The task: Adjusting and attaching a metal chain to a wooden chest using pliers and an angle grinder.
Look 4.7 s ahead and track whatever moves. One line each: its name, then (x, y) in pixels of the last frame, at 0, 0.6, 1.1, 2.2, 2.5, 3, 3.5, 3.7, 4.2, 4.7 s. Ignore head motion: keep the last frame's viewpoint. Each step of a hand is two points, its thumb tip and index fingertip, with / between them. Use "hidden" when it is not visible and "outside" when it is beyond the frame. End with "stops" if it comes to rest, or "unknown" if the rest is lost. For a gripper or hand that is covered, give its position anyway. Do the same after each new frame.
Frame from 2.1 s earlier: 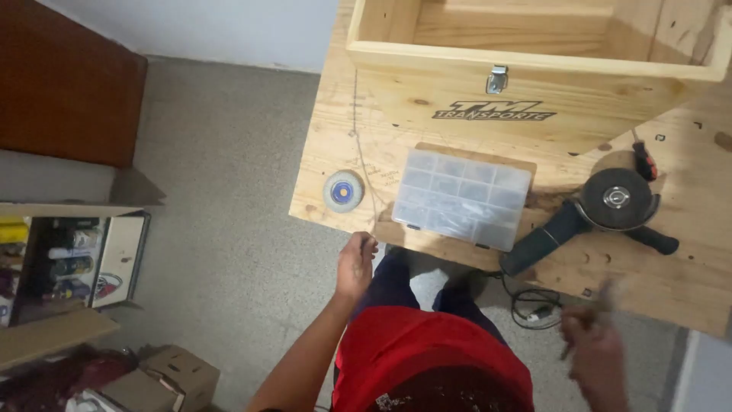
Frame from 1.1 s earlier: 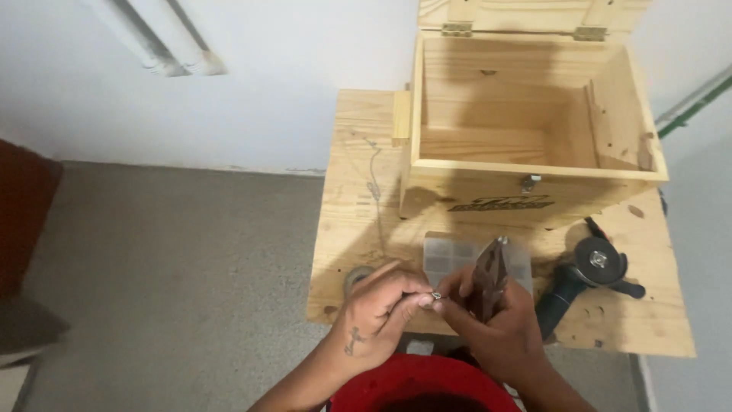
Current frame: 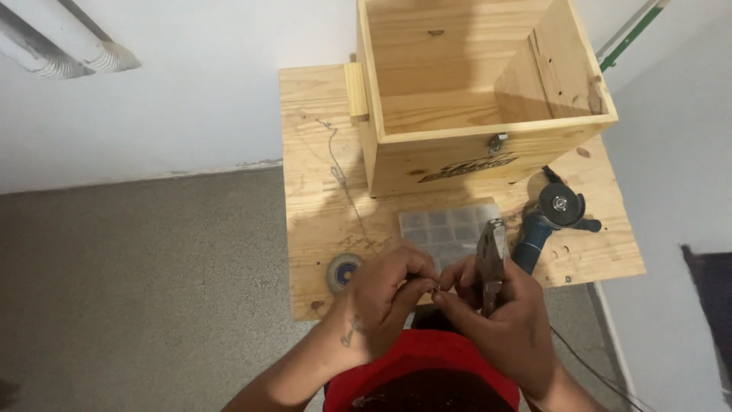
metal pliers: (491, 263) (499, 270) (491, 260) (481, 359) (478, 361) (481, 362) (481, 365) (482, 369) (494, 375) (493, 383)
thin metal chain: (356, 214) (362, 216) (358, 222) (364, 220) (367, 221) (367, 224) (365, 219) (364, 220) (364, 225) (373, 230)
left hand: (426, 277)/(431, 287) (433, 287)/(436, 292) (436, 298)/(436, 298) (446, 306)/(437, 308) (454, 317)/(440, 316) (455, 327)/(444, 318) (456, 327)/(449, 319) (454, 326)/(450, 321) (453, 328)/(459, 326) (464, 341)/(464, 326)
right hand: (437, 296)/(468, 296) (442, 297)/(474, 297) (444, 300)/(472, 302) (486, 407)/(471, 406) (462, 405)/outside (466, 398)/outside (470, 408)/outside outside/(463, 404) (485, 409)/(474, 376) (495, 410)/(477, 398)

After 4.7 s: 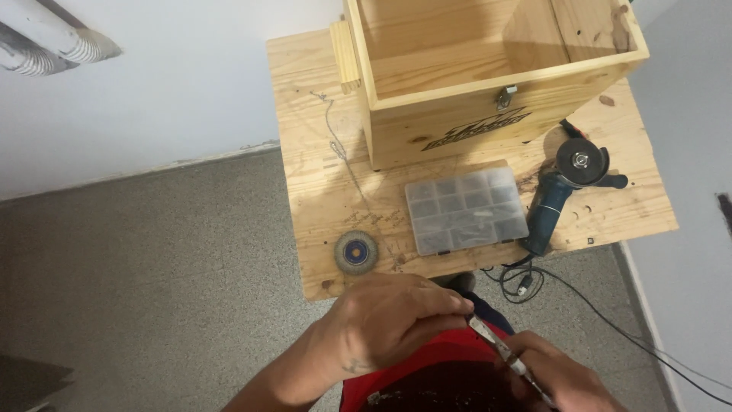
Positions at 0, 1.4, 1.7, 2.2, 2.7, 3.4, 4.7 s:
metal pliers: (508, 356) (495, 296) (512, 283) (508, 257) (549, 271) (552, 244) (616, 302)
blue angle grinder: (559, 191) (559, 191) (559, 191) (559, 191) (576, 195) (611, 297) (618, 286)
thin metal chain: (368, 206) (392, 207) (407, 198) (449, 200) (484, 206) (480, 212) (548, 221)
left hand: (466, 325)/(466, 308) (521, 306)/(500, 313) (546, 310)/(529, 306) (500, 276)/(494, 283) (549, 292)/(548, 309) (576, 258)/(545, 255) (643, 322)/(613, 331)
right hand: (511, 383)/(491, 372) (449, 359)/(451, 313) (458, 343)/(452, 315) (570, 218)/(572, 211) (547, 206)/(566, 196) (591, 315)/(571, 311) (599, 291)/(601, 288)

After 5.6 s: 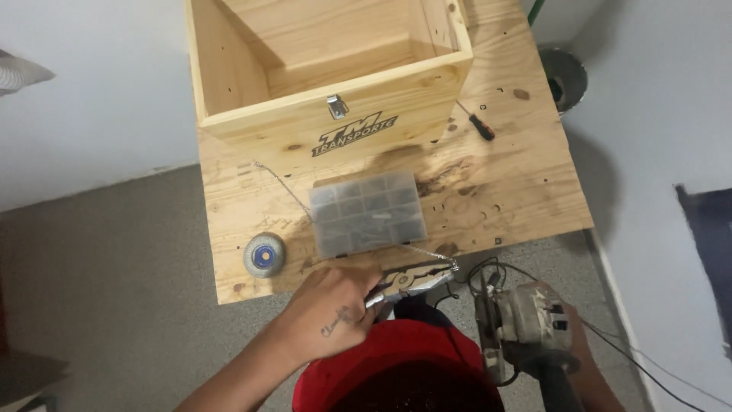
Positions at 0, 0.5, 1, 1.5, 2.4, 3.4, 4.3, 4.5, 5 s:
metal pliers: (403, 282) (423, 304) (428, 305) (425, 303) (420, 301) (431, 274) (434, 264) (423, 269) (376, 274)
blue angle grinder: (532, 332) (556, 348) (549, 355) (537, 350) (523, 342) (538, 353) (533, 324) (532, 313) (512, 314)
thin metal chain: (326, 227) (347, 226) (339, 228) (337, 230) (334, 228) (333, 230) (343, 227) (343, 230) (350, 230)
left hand: (353, 308)/(360, 314) (411, 326)/(396, 341) (419, 321)/(398, 330) (415, 318)/(390, 327) (404, 315)/(393, 322) (423, 283)/(415, 288) (431, 274)/(411, 277) (416, 276)/(401, 276) (363, 282)/(352, 281)
right hand: (507, 314)/(516, 310) (501, 335)/(503, 345) (603, 387)/(587, 369) (582, 385)/(562, 366) (561, 366)/(537, 350) (512, 371)/(531, 324) (508, 340)/(511, 322) (507, 330)/(509, 312) (491, 331)/(496, 312)

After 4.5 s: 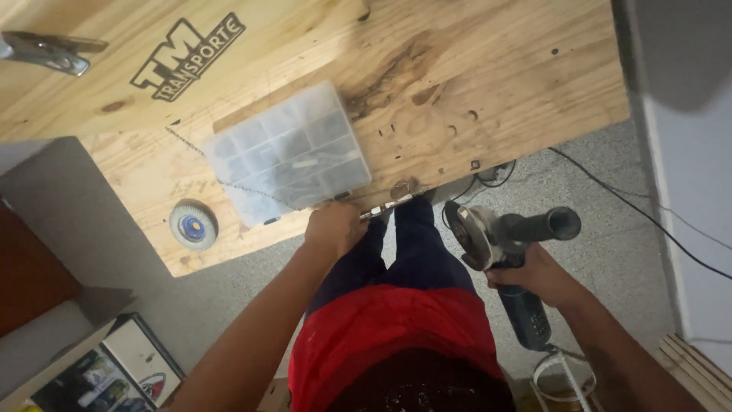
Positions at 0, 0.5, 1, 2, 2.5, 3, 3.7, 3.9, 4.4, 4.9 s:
metal pliers: (380, 209) (308, 232) (227, 259) (173, 274) (166, 276) (165, 276) (174, 273) (176, 273) (172, 277) (133, 300)
blue angle grinder: (510, 263) (480, 267) (373, 294) (242, 283) (246, 278) (250, 276) (231, 283) (255, 282) (295, 305) (320, 323)
thin metal chain: (257, 193) (240, 199) (213, 215) (182, 231) (170, 232) (168, 229) (182, 223) stops
left hand: (370, 223)/(355, 223) (305, 243)/(295, 243) (244, 260)/(240, 258) (217, 263)/(217, 268) (212, 263)/(211, 270) (213, 262)/(212, 269) (217, 261)/(220, 268) (219, 263)/(220, 266) (219, 263)/(218, 266) (209, 280)/(211, 284)
right hand: (478, 282)/(489, 247) (459, 286)/(474, 246) (390, 303)/(394, 306) (272, 289)/(284, 266) (276, 282)/(287, 262) (273, 284)/(291, 255) (253, 291)/(283, 250) (281, 297)/(301, 261) (323, 306)/(336, 278) (350, 326)/(364, 303)

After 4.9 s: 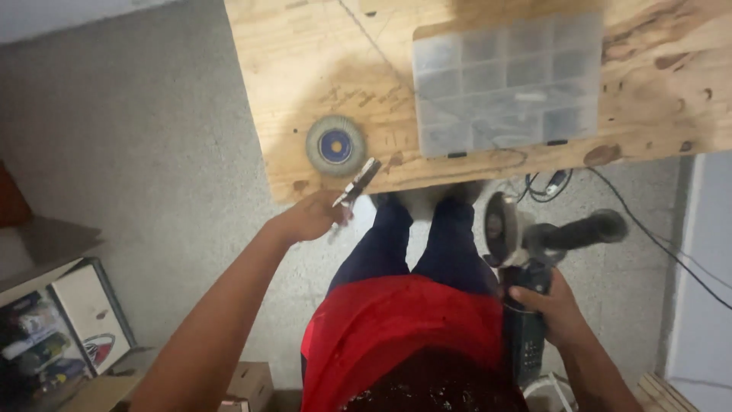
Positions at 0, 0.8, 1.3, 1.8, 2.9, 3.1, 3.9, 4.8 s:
metal pliers: (353, 192) (373, 224) (334, 160) (321, 60) (306, 77) stops
blue angle grinder: (524, 275) hidden hidden outside outside stops
thin metal chain: (457, 119) (457, 119) (457, 119) (457, 119) (456, 125) (453, 126) (391, 172) (691, 357)
left hand: (348, 209)/(345, 216) (373, 241)/(377, 234) (339, 178)/(326, 172) (306, 95)/(305, 80) (389, 204)/(386, 198) (391, 209)/(388, 208) (473, 273)/(490, 252) (456, 185)/(440, 211)

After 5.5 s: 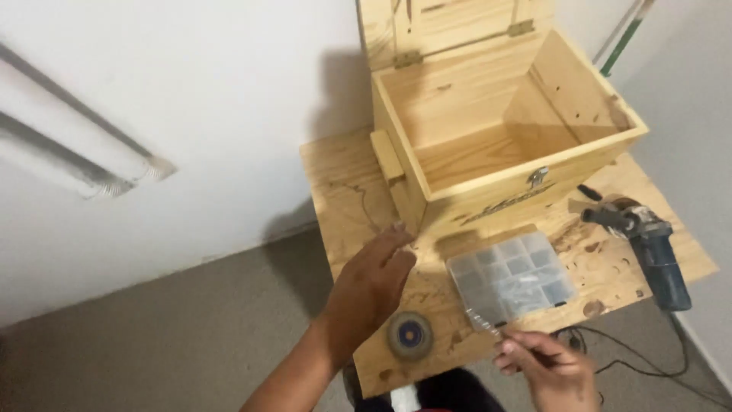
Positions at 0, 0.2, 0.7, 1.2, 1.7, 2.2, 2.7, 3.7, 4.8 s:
thin metal chain: (471, 315) (449, 309) (379, 278) (339, 240) (341, 199) (357, 120) (394, 85) stops
left hand: (406, 262)/(408, 261) (387, 263)/(388, 263) (356, 265)/(356, 264) (314, 280)/(339, 256) (322, 188)/(319, 194) (335, 84)/(338, 88) (366, 38)/(370, 36) (389, 28)/(388, 32) (411, 11)/(405, 18)
right hand: (505, 343)/(504, 335) (483, 333)/(482, 324) (422, 306)/(418, 295) (317, 273)/(316, 265) (339, 200)/(344, 195) (369, 124)/(369, 126) (406, 103)/(408, 101) (400, 103)/(400, 97) (394, 93)/(392, 90)

